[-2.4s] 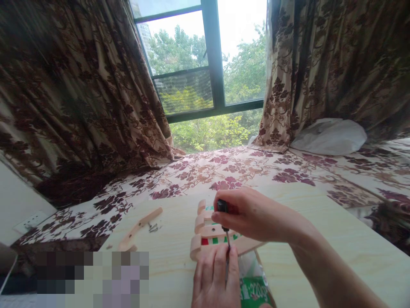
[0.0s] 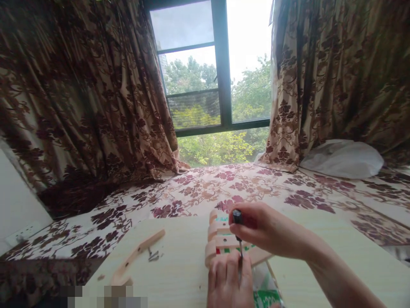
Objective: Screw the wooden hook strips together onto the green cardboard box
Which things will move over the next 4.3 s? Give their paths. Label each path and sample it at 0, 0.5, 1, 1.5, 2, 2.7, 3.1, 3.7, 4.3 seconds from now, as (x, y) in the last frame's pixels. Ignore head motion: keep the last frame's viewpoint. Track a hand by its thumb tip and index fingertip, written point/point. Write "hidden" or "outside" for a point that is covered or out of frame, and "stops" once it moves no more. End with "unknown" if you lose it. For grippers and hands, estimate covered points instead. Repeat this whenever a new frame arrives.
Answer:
left hand: (257, 285)/(246, 255) (271, 306)/(247, 256) (270, 303)/(247, 254) outside/(248, 255) outside/(248, 255) (272, 304)/(248, 255) (270, 303)/(248, 255) (271, 304)/(248, 255) (275, 307)/(248, 255)
right hand: (233, 227)/(244, 232) (234, 222)/(243, 224) (235, 222)/(243, 225) (232, 221)/(245, 225) (232, 220)/(244, 223) (231, 224)/(243, 229) (233, 221)/(241, 226) (233, 217)/(243, 223) (231, 213)/(243, 220)

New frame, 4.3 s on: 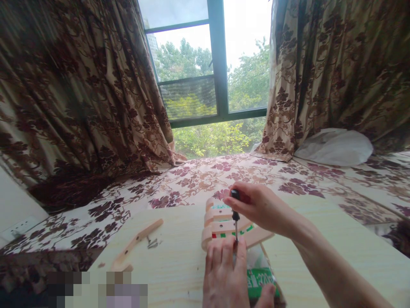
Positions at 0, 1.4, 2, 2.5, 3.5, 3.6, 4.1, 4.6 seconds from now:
left hand: (266, 282)/(242, 239) (227, 255)/(241, 239) (230, 248)/(241, 239) (236, 254)/(242, 240) (253, 267)/(241, 239) (241, 259)/(242, 240) (234, 252)/(242, 241) (231, 251)/(242, 240)

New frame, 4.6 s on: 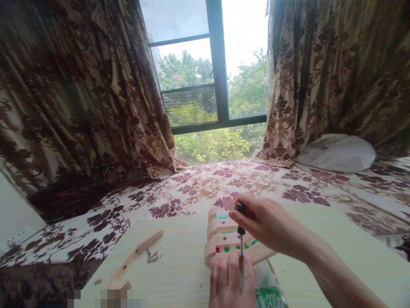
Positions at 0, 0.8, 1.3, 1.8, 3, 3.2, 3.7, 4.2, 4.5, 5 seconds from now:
green cardboard box: (263, 290) (263, 290) (263, 290) (263, 290) (263, 290) (263, 290) (259, 292) stops

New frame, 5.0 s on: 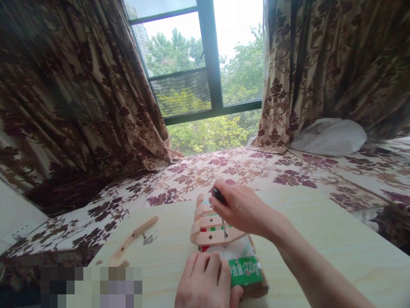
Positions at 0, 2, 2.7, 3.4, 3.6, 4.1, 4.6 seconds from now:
black-handled screwdriver: (222, 212) (223, 222) stops
assembled wooden hook rack: (215, 222) (214, 235) (214, 232) stops
green cardboard box: (237, 266) (238, 283) (242, 277) stops
left hand: (232, 282)/(225, 271) (221, 281)/(224, 283) (228, 275)/(228, 250) (242, 284)/(234, 254) (241, 284)/(233, 256) (237, 278)/(234, 263) (234, 278)/(234, 254)
right hand: (213, 198)/(219, 201) (216, 210)/(221, 213) (217, 208)/(223, 212) (215, 218)/(224, 222) (216, 216)/(224, 220) stops

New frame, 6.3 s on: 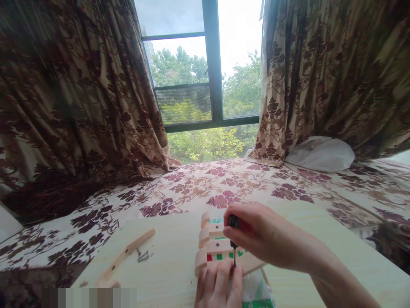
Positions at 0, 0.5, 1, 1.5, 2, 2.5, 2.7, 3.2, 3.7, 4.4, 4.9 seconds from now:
right hand: (227, 229)/(234, 234) (228, 226)/(234, 231) (226, 224)/(235, 228) (226, 222)/(236, 225) (224, 227)/(233, 230) (227, 230)/(233, 232) (228, 221)/(238, 224) (238, 235)/(236, 238) (241, 232)/(239, 235) (230, 235)/(233, 234) (230, 234)/(235, 230)

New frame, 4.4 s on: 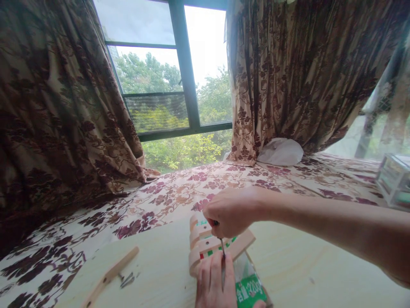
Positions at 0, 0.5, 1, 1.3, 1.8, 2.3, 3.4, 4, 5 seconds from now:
left hand: (249, 295)/(228, 255) (251, 297)/(227, 255) (251, 298)/(227, 256) (251, 298)/(228, 255) (249, 297)/(229, 254) (262, 297)/(229, 254) (250, 297)/(229, 254) (262, 301)/(230, 256) (220, 276)/(233, 256)
right hand: (219, 230)/(221, 230) (218, 230)/(222, 226) (222, 230)/(225, 225) (225, 229)/(223, 229) (226, 226)/(224, 228) (228, 225)/(225, 228) (226, 225)/(224, 229) (221, 227)/(224, 230) (213, 216)/(226, 220)

